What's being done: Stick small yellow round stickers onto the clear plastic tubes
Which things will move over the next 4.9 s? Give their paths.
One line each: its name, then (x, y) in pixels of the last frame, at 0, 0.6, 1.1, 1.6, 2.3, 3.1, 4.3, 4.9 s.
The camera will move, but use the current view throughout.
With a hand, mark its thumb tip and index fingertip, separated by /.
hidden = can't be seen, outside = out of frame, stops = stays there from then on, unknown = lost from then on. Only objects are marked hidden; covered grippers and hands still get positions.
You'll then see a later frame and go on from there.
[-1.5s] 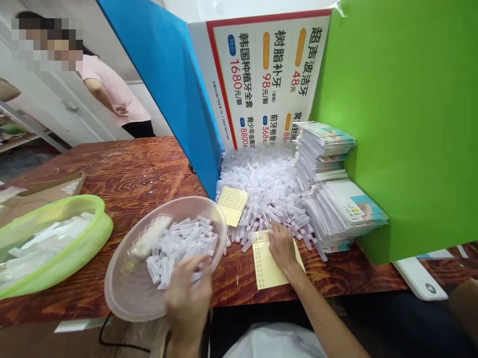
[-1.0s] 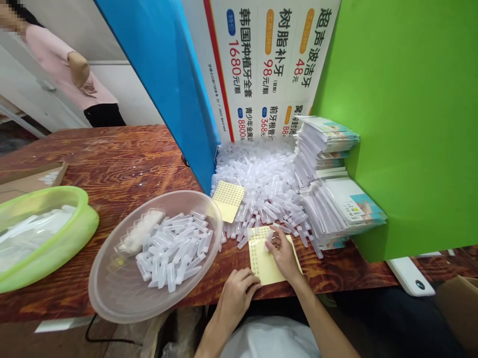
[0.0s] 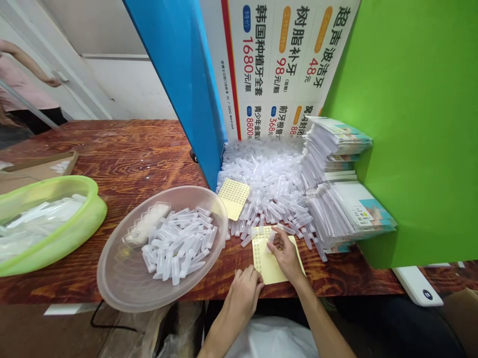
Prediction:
clear plastic tube: (272, 238) (276, 241) (273, 242) (273, 242) (273, 242) (273, 242) (184, 271) hidden
left hand: (258, 282)/(261, 287) (259, 256)/(259, 262) (268, 244)/(267, 248) (268, 242)/(267, 247) (268, 242)/(267, 248) (266, 243)/(266, 243) (198, 256)/(198, 250) (261, 275)/(262, 278)
right hand: (269, 242)/(271, 229) (279, 237)/(276, 232) (278, 238)/(275, 233) (278, 238)/(275, 233) (278, 238)/(275, 233) (278, 238)/(275, 233) (265, 231)/(263, 230) (269, 227)/(271, 228)

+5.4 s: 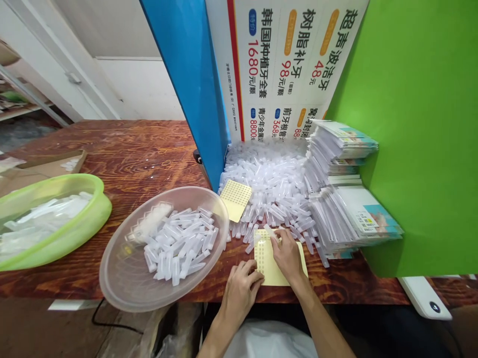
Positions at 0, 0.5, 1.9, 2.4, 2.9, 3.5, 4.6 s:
clear plastic tube: (270, 233) (271, 241) hidden hidden (259, 240) (269, 239) (267, 240)

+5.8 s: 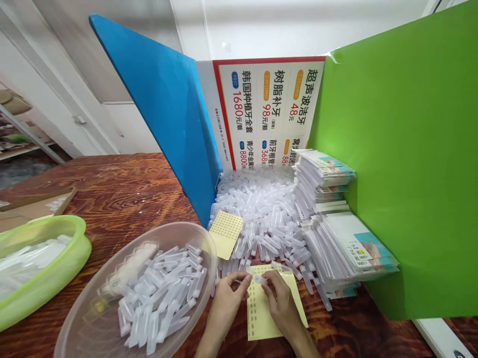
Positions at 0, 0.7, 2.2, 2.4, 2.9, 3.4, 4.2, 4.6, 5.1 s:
clear plastic tube: hidden hidden (268, 277) (267, 277) (267, 278) (266, 279) (261, 289) stops
left hand: (254, 274)/(253, 278) (261, 284)/(262, 286) (253, 314)/(258, 319) (252, 313)/(257, 321) (252, 316)/(257, 321) (252, 315)/(256, 319) (258, 288)/(256, 293) stops

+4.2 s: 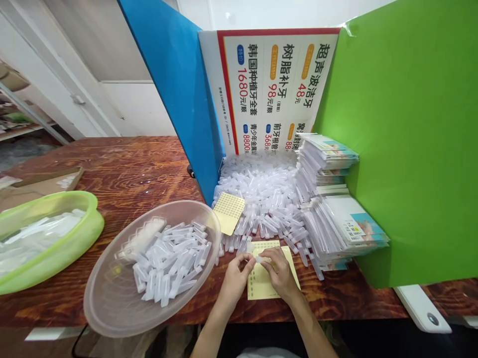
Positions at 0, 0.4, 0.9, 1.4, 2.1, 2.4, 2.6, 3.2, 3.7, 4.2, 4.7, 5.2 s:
clear plastic tube: (261, 260) (261, 260) (261, 260) (261, 259) (262, 260) (262, 264) (258, 267) (166, 296) hidden hidden hidden hidden
left hand: (257, 258)/(255, 263) (257, 257)/(255, 262) (259, 257)/(256, 262) (258, 257)/(255, 263) (259, 260)/(257, 258) (262, 263)/(259, 265) (256, 262)/(258, 267) (178, 277)/(180, 269) (251, 280)/(254, 280) stops
right hand: (263, 261)/(259, 258) (263, 261)/(258, 259) (262, 262)/(259, 259) (263, 261)/(259, 259) (262, 262)/(258, 260) (265, 264)/(261, 263) (262, 268)/(258, 267) (254, 252)/(243, 252) (265, 253)/(267, 240) (266, 254)/(267, 243) stops

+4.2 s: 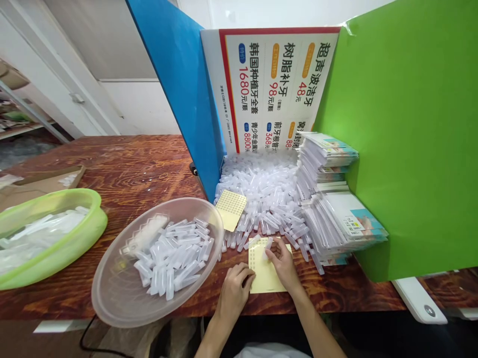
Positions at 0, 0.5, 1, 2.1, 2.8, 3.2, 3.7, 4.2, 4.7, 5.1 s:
clear plastic tube: (268, 246) (267, 246) (267, 246) (266, 251) (268, 254) stops
left hand: (252, 274)/(256, 278) (251, 273)/(256, 277) (251, 274)/(255, 277) (255, 260)/(253, 265) (262, 253)/(261, 259) (265, 255)/(263, 261) stops
right hand: (267, 250)/(269, 240) (266, 251)/(267, 241) (266, 251)/(266, 240) (267, 254)/(267, 248) (265, 254)/(264, 251) (264, 255)/(262, 251) (264, 255)/(259, 248) stops

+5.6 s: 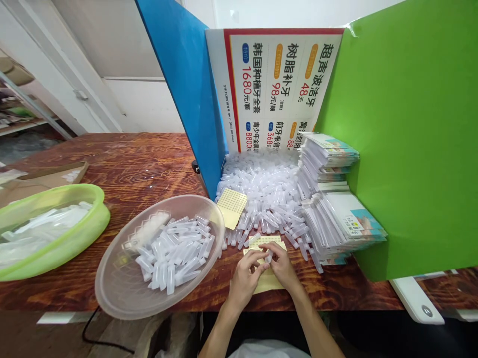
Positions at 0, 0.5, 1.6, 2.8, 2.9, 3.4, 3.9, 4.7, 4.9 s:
yellow sticker sheet: (267, 268) (269, 263) (263, 262) (270, 281) (270, 281) (270, 281) (270, 281) (263, 262) (261, 255)
left hand: (269, 261)/(271, 256) (275, 266)/(280, 268) (217, 269)/(220, 261) (250, 273)/(255, 275) (250, 273)/(255, 273) (250, 273)/(254, 272) (250, 273)/(254, 272) (261, 277)/(257, 275) (256, 265)/(256, 268)
right hand: (264, 254)/(258, 247) (263, 257)/(259, 257) (256, 244)/(247, 240) (270, 248)/(269, 241) (269, 248)/(270, 243) (269, 248)/(271, 245) (269, 250)/(275, 248) (269, 256)/(273, 250) unknown

